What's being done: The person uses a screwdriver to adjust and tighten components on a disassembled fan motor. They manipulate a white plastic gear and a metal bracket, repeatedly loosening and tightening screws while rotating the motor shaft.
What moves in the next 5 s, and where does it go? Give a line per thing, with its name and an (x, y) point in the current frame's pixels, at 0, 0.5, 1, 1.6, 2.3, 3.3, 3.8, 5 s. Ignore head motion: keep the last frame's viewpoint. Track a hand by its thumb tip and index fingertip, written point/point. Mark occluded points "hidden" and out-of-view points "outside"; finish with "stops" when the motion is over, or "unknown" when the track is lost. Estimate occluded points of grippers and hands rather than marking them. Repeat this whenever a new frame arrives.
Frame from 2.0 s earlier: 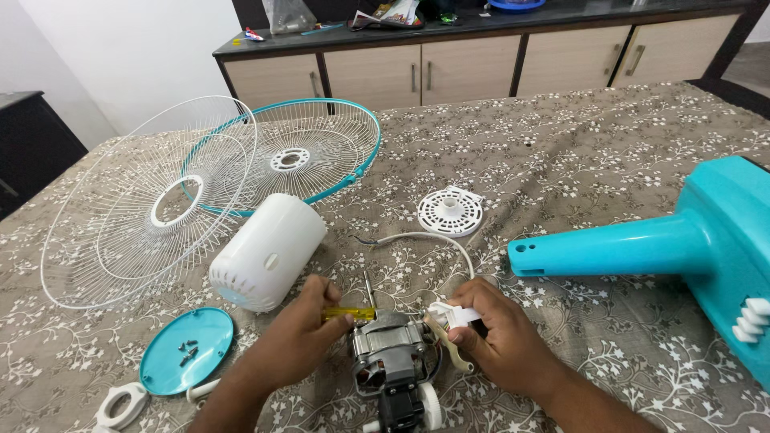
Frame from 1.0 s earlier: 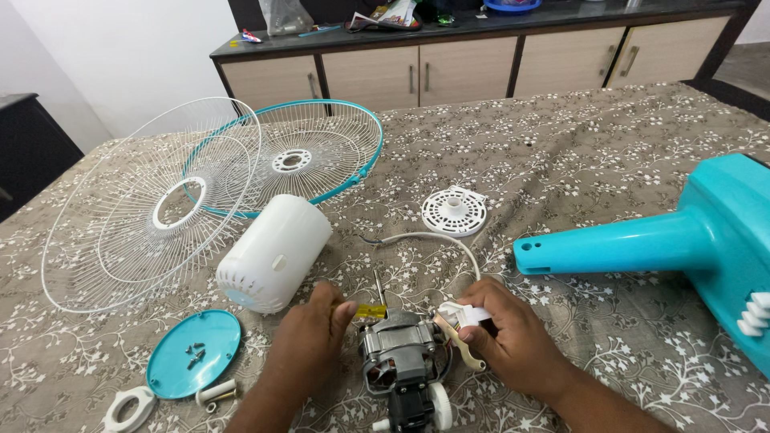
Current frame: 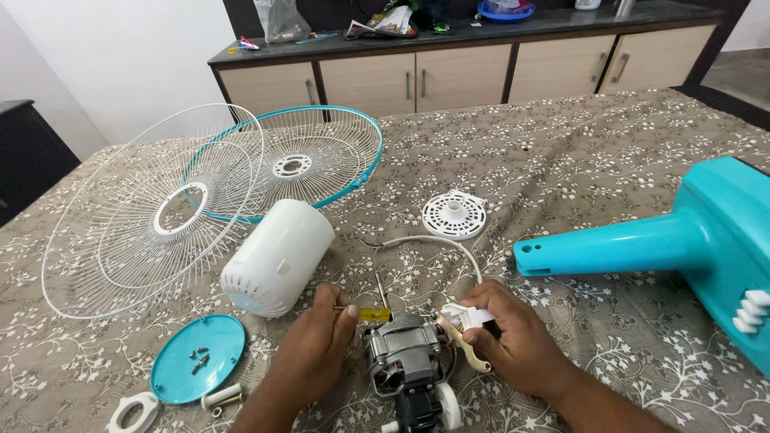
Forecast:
yellow screwdriver: (373, 315) (371, 318) (374, 316) (375, 319) (369, 322) (347, 295) (357, 311) outside
curved brass-coloured metal link: (462, 344) (461, 346) (463, 346) (461, 346) (460, 358) (472, 422) stops
left hand: (353, 307)/(343, 314) (355, 313)/(341, 314) (358, 306)/(342, 314) (356, 310)/(348, 312) (360, 322)/(357, 317) (331, 298)/(328, 297) (339, 308)/(327, 308) (364, 429)/(339, 415)
right hand: (467, 333)/(466, 312) (465, 336)/(468, 312) (468, 335)/(466, 312) (466, 335)/(467, 310) (437, 326)/(430, 315) (481, 293)/(491, 298) (532, 389)/(534, 378) (530, 424)/(531, 412)

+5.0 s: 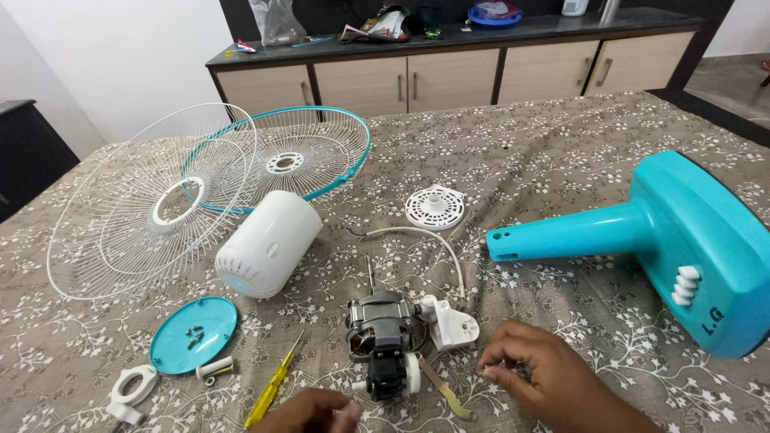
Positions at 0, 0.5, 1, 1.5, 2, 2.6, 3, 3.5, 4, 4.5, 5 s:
fan motor with white bracket and cord: (384, 337) (384, 337) (384, 337) (384, 337) (375, 330) (359, 325) (351, 320) (354, 322) (354, 325) (354, 325) (347, 319)
curved brass-coloured metal link: (443, 388) (443, 388) (443, 388) (436, 375) (424, 383) (461, 359) (406, 334) (404, 334) (444, 311) (408, 360) (389, 350)
left hand: (342, 386)/(321, 377) (354, 390)/(342, 379) (322, 398)/(320, 388) (393, 405)/(321, 320) (410, 365)/(343, 289) (371, 348)/(323, 306) (336, 334)/(314, 313) (352, 343)/(317, 310) (355, 344)/(321, 311) (355, 342)/(323, 309) (335, 335)/(314, 314)
right hand: (484, 376)/(487, 367) outside (463, 412)/(464, 383) (445, 396)/(452, 378) (435, 403)/(437, 386) (458, 352)/(452, 349) (408, 331)/(408, 330) (410, 326)/(423, 296) (441, 314)/(445, 301) (403, 361)/(406, 356) (407, 373)/(388, 351)

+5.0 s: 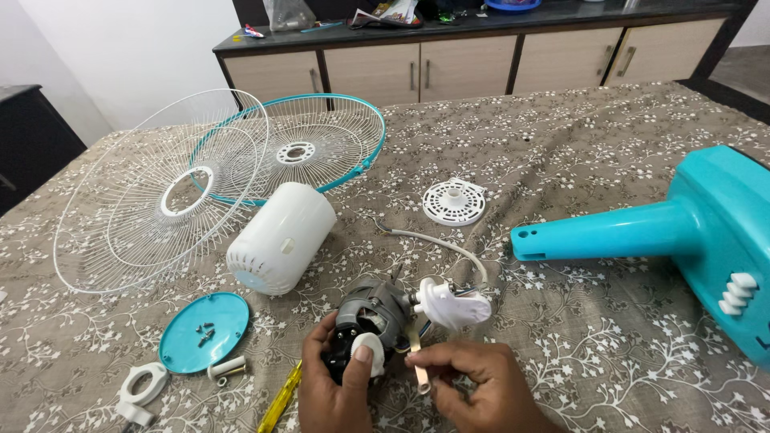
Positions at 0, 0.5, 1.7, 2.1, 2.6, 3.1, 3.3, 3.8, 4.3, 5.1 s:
fan motor with white bracket and cord: (369, 322) (369, 322) (379, 331) (393, 333) (394, 332) (380, 325) stops
curved brass-coloured metal link: (417, 360) (414, 341) (448, 339) (449, 350) (433, 374) (414, 371) (407, 368) (394, 367) (405, 364) (396, 341)
left hand: (361, 343)/(336, 318) (360, 346)/(336, 330) (373, 358)/(345, 336) (381, 362)/(356, 341) (353, 352)/(362, 329) (332, 346)/(348, 329) (334, 348)/(348, 331) (353, 343)/(350, 333) (355, 343)/(346, 332) (350, 348)/(346, 336)
right hand: (439, 386)/(418, 362) (425, 370)/(416, 359) (450, 336)/(453, 326) (451, 337)/(464, 344) (429, 371)/(431, 368) (416, 379)/(413, 369) (411, 379)/(405, 370) (409, 385)/(402, 376) (414, 377)/(423, 348) (435, 327)/(429, 309)

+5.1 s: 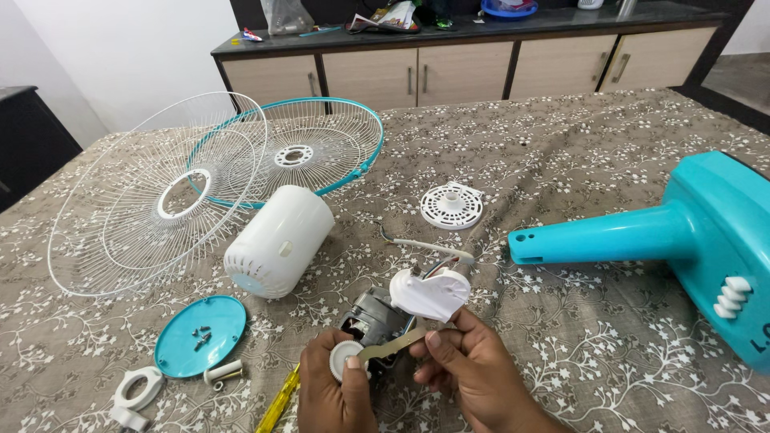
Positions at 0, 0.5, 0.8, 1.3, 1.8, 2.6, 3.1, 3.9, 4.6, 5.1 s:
fan motor with white bracket and cord: (377, 328) (381, 331) (388, 331) (391, 331) (391, 332) (389, 328) (389, 326) (415, 339) (416, 343) (420, 345)
curved brass-coloured metal link: (395, 345) (394, 346) (403, 349) (408, 350) (409, 349) (414, 349) (390, 366) (436, 411) (429, 366) (493, 273)
left hand: (349, 352)/(344, 340) (360, 363)/(355, 351) (375, 368)/(365, 347) (375, 367)/(364, 347) (378, 372)/(370, 347) (378, 365)/(382, 346) (349, 347)/(361, 350) (417, 385)/(417, 394) (395, 387)/(395, 378) (470, 425)/(432, 339)
right hand: (433, 331)/(427, 313) (429, 328)/(458, 298) (431, 334)/(457, 285) (434, 337)/(447, 290) (435, 339)/(455, 294) (444, 345)/(465, 296) (468, 331)/(461, 306) (498, 333)/(491, 291) (444, 386)/(442, 367) (509, 288)/(479, 308)

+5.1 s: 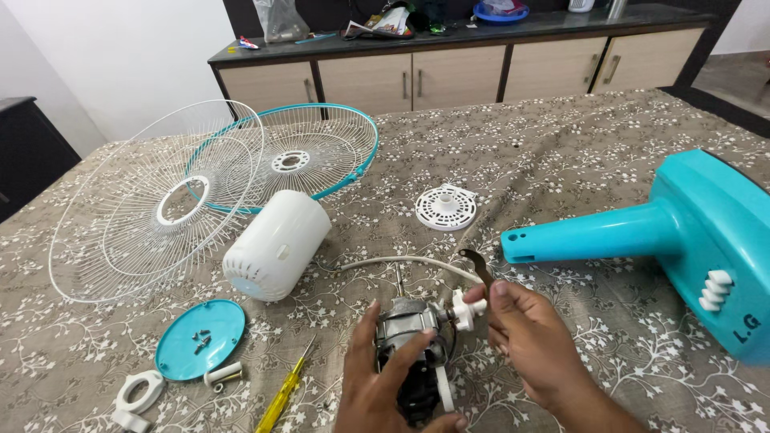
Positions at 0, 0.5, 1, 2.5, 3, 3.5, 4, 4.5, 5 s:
fan motor with white bracket and cord: (411, 343) (404, 340) (391, 333) (387, 331) (388, 330) (391, 333) (402, 338) stops
curved brass-coloured metal link: (481, 272) (447, 344) (441, 375) (435, 357) (429, 358) (429, 362) (430, 370) (439, 390) (455, 387)
left hand: (460, 420)/(423, 337) (425, 396)/(398, 323) (409, 376)/(365, 310) (400, 367)/(355, 313) (402, 368)/(357, 309) (414, 376)/(369, 316) (422, 379)/(380, 321) (438, 397)/(425, 390) (443, 392)/(437, 367)
right hand: (497, 286)/(469, 306) (473, 355)/(468, 368) (470, 373)/(472, 390) (464, 377)/(452, 360) (453, 382)/(439, 362) (454, 378)/(439, 360) (452, 378)/(444, 371) (463, 384)/(460, 375) (463, 382)/(449, 385)

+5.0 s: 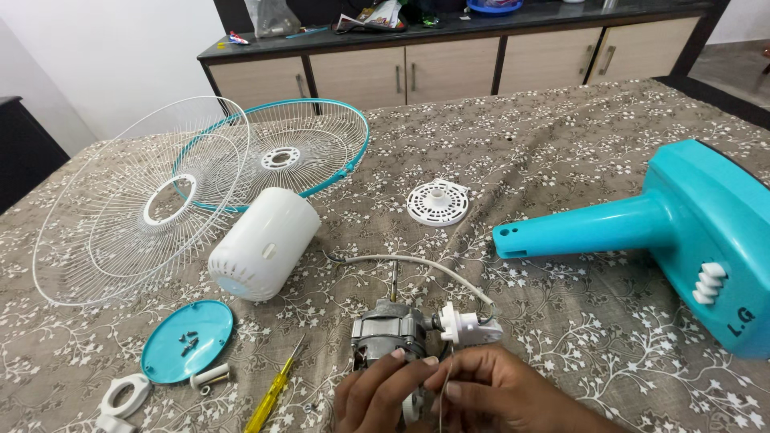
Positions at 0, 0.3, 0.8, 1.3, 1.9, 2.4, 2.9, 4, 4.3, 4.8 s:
fan motor with white bracket and cord: (391, 343) (391, 342) (394, 346) (398, 346) (400, 349) (400, 348) (391, 346) (383, 361) stops
curved brass-coloured metal link: (443, 392) (439, 377) (438, 377) (435, 372) (438, 378) (439, 377) (452, 388) (54, 384) (45, 373) (8, 412)
left hand: (430, 397)/(423, 372) (442, 404)/(430, 412) (413, 382)/(399, 389) (406, 385)/(404, 371) (431, 406)/(403, 377) (430, 407)/(404, 375) (432, 409)/(433, 401) (44, 409)/(30, 362) (69, 389)/(37, 360) (328, 426)/(300, 351)
right hand: (450, 387)/(436, 389) (443, 377)/(441, 412) (440, 369)/(434, 397) (433, 378)/(433, 399) (436, 374)/(431, 394) (437, 382)/(433, 389) (443, 408)/(419, 406) (481, 398)/(431, 408) (503, 386)/(440, 395) (466, 350)/(476, 293)

